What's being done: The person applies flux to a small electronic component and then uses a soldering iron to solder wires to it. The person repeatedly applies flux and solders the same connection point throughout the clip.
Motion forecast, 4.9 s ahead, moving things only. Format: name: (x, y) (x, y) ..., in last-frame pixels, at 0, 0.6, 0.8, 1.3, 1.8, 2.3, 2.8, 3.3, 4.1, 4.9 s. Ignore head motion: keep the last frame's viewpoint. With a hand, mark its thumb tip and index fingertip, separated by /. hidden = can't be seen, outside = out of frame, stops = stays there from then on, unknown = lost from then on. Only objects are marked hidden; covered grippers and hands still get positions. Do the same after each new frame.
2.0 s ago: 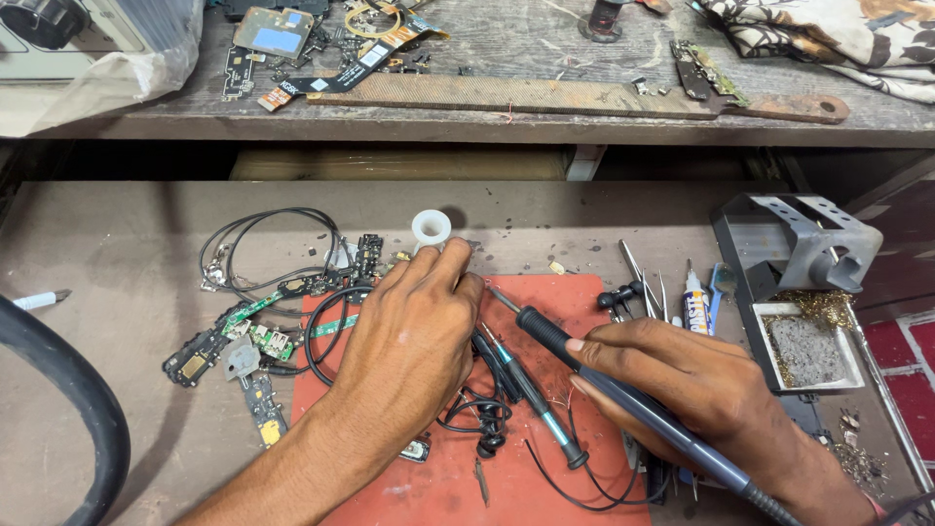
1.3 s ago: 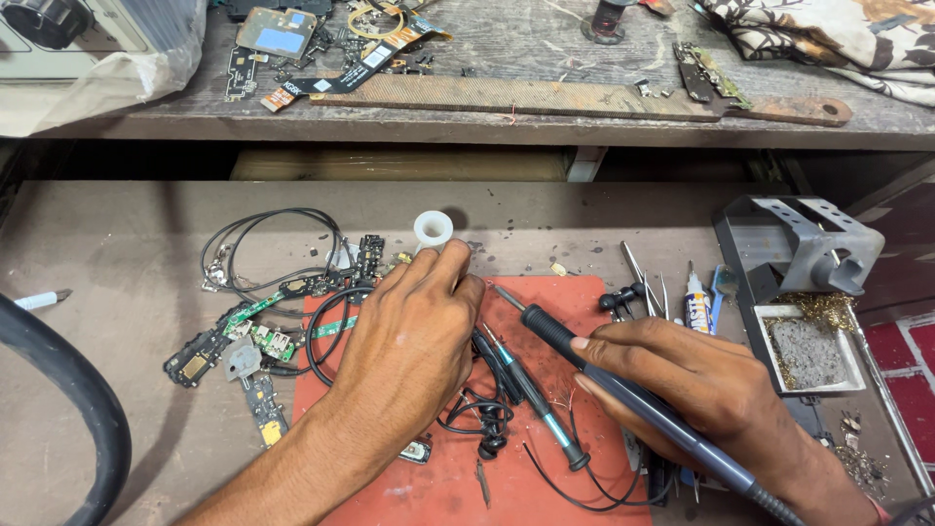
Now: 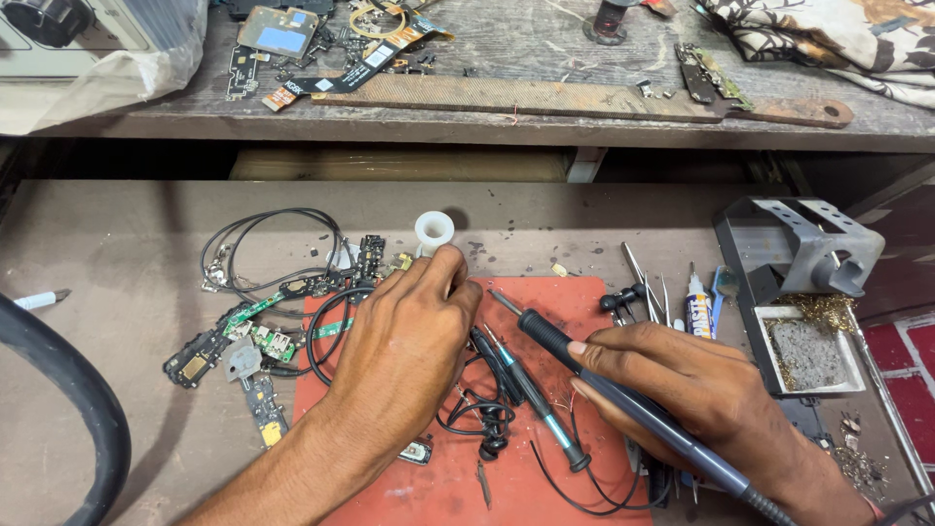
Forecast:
blue-grey soldering iron with black grip: (637, 406) (635, 405) (635, 407) (632, 410) (632, 410) (633, 408) (718, 318) (724, 302) (688, 356) (672, 395)
left hand: (453, 323)/(461, 304) (454, 321)/(462, 295) (453, 328)/(461, 296) (457, 321)/(460, 300) (455, 326)/(461, 300) (457, 323)/(459, 299) (459, 320)/(463, 295) (474, 310)/(476, 292) (468, 323)/(472, 306) (464, 339)/(470, 318)
right hand: (591, 398)/(585, 353) (586, 395)/(582, 352) (586, 398)/(580, 354) (590, 403)/(582, 356) (586, 404)/(579, 357) (590, 402)/(582, 356) (679, 311)/(655, 304) (703, 284)/(675, 299) (628, 347)/(630, 307) (615, 383)/(617, 343)

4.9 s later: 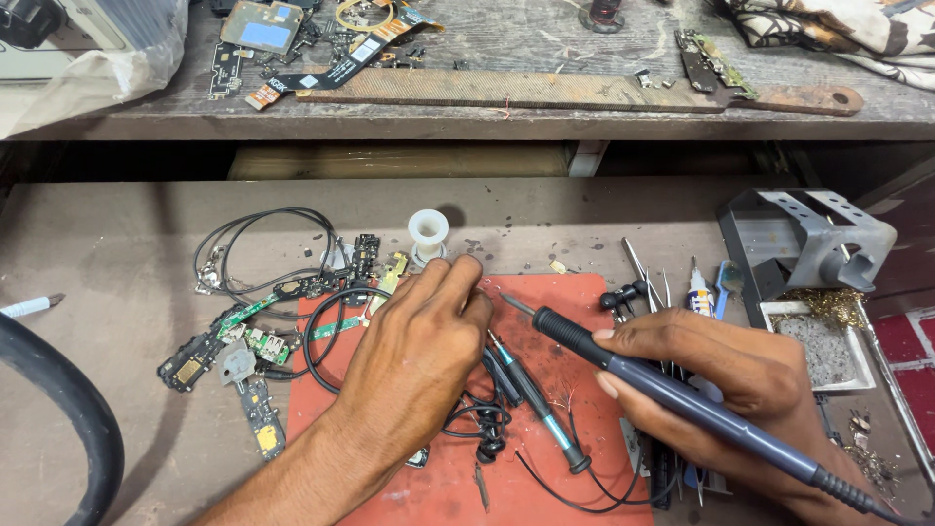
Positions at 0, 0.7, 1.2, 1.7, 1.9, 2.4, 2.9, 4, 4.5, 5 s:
blue-grey soldering iron with black grip: (672, 394) (662, 400) (666, 398) (659, 400) (659, 402) (672, 396) (726, 322) (765, 295) (751, 361) (744, 357)
flux syringe with blue label: (701, 301) (701, 301) (701, 301) (701, 301) (701, 301) (701, 301) (701, 301) (701, 301) (701, 301) (701, 358)
left hand: (461, 339)/(467, 317) (462, 339)/(467, 314) (464, 336)/(467, 315) (467, 338)/(470, 312) (457, 340)/(466, 311) (465, 334)/(482, 303) (472, 305)/(474, 295) (471, 302)/(473, 294) (468, 305)/(468, 299) (469, 307)/(468, 302)
right hand: (613, 383)/(616, 342) (604, 394)/(606, 359) (614, 391)/(613, 351) (602, 394)/(604, 356) (603, 398)/(604, 358) (616, 385)/(617, 343) (683, 313)/(672, 290) (763, 267)/(704, 247) (678, 391)/(694, 305) (683, 392)/(696, 308)

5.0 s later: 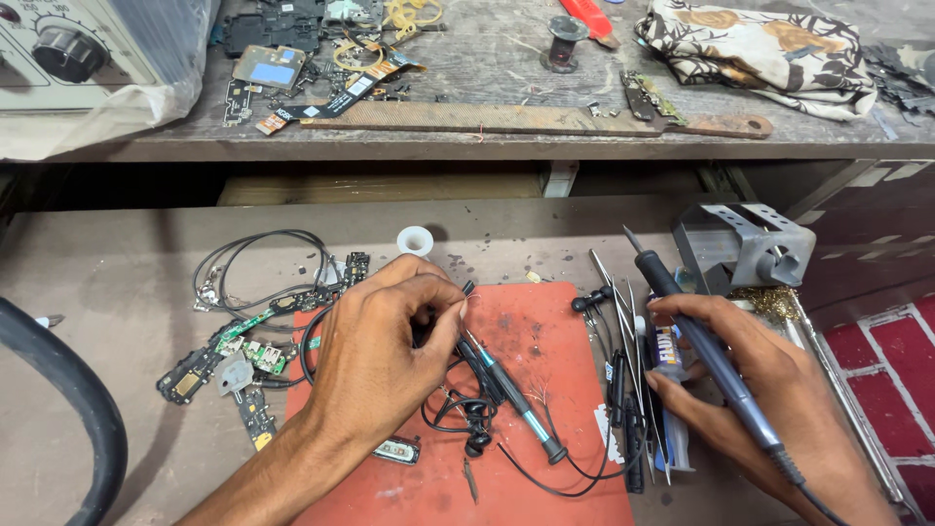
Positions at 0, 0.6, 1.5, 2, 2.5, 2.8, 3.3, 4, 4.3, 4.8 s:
blue-grey soldering iron with black grip: (704, 348) (751, 346) (774, 320) (743, 309) stops
flux syringe with blue label: (665, 348) (684, 316) (641, 324) (615, 338) stops
black cable with exposed wire ends: (466, 289) (469, 287) (471, 289) (473, 283) (489, 291) (491, 295) stops
left hand: (456, 311)/(456, 307) (458, 311)/(455, 306) (459, 310)/(458, 304) (462, 313)/(466, 297) (473, 321)/(479, 305) stops
right hand: (654, 384)/(660, 307) (703, 357)/(695, 310) (718, 360)/(731, 290) (691, 356)/(697, 288) (686, 354)/(688, 287) (685, 355)/(687, 288) (685, 356)/(690, 290) stops

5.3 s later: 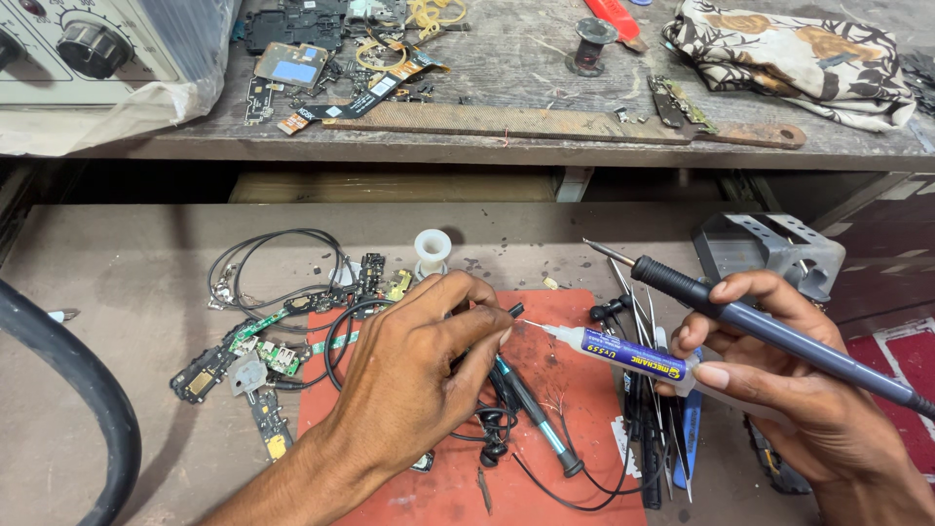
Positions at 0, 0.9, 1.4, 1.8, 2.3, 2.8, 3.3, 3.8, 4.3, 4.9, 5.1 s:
blue-grey soldering iron with black grip: (763, 326) (759, 325) (768, 326) (772, 327) (747, 350) (728, 349) (762, 323) (748, 307) (723, 303) (647, 263) (631, 258)
flux syringe with blue label: (631, 354) (629, 354) (634, 352) (636, 331) (661, 290) (666, 297) (668, 305) (668, 305) (668, 305) hidden hidden
black cable with exposed wire ends: (516, 310) (514, 309) (510, 306) (500, 304) (497, 305) (493, 307) (494, 311) (492, 310) (471, 315) (445, 321) (451, 318)
left hand: (498, 335)/(503, 325) (499, 337)/(504, 326) (494, 335)/(498, 323) (487, 333)/(487, 325) (485, 337)/(485, 326) (483, 336)/(480, 331) (484, 347)/(486, 335) (479, 361)/(483, 343) (467, 336)/(453, 329) (440, 314)/(437, 299) (446, 312)/(447, 295)
right hand: (710, 374)/(718, 303) (708, 373)/(715, 305) (714, 373)/(724, 303) (710, 360)/(726, 294) (692, 346)/(699, 304) (685, 350)/(682, 308) (745, 309)/(713, 300) (743, 290)/(702, 278) (703, 286)/(661, 283) (609, 257)/(597, 268) (596, 253)/(582, 262)

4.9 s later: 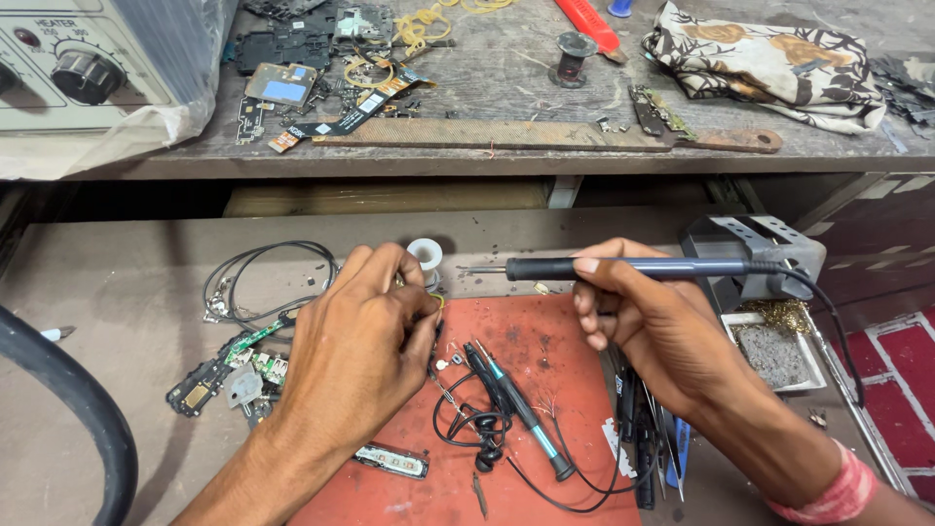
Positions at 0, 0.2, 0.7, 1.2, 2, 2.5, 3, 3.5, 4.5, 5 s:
blue-grey soldering iron with black grip: (631, 267) (616, 263) (619, 264) (615, 268) (607, 267) stops

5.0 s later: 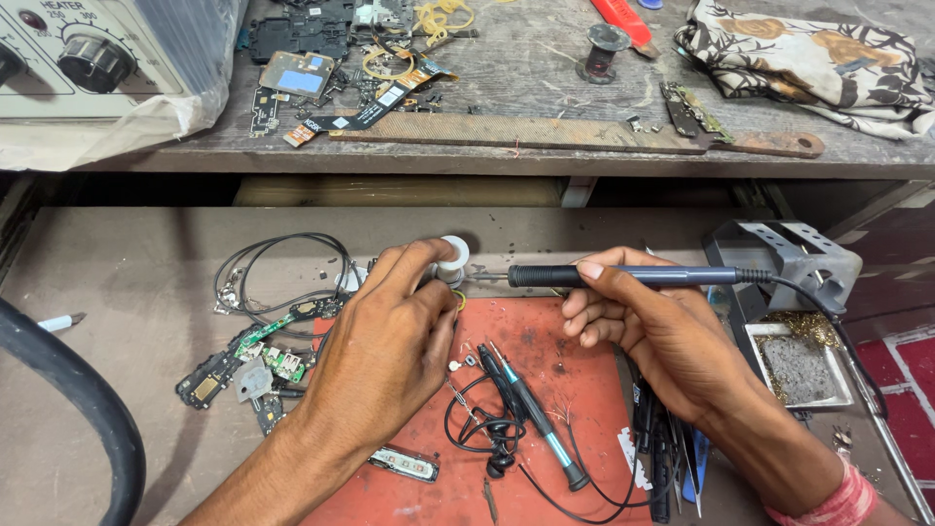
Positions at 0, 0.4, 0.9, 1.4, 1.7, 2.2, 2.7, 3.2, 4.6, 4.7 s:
blue-grey soldering iron with black grip: (622, 275) (622, 276) (630, 273) (682, 269) (690, 280) (694, 286) (687, 305) (684, 317) (664, 344) hidden
left hand: (449, 320)/(452, 304) (450, 320)/(453, 304) (453, 320)/(451, 306) (460, 327)/(458, 312) (461, 327)/(460, 308) (463, 332)/(465, 319) (473, 328)/(473, 316) (469, 317)/(461, 286) (466, 357)/(482, 277) (462, 349)/(480, 275)
right hand: (603, 267)/(586, 278) (602, 268)/(585, 279) (607, 264)/(589, 275) (646, 263)/(627, 266) (661, 271)/(641, 276) (663, 279)/(642, 284) (659, 294)/(630, 290) (648, 309)/(630, 300) (622, 340)/(614, 328) unknown

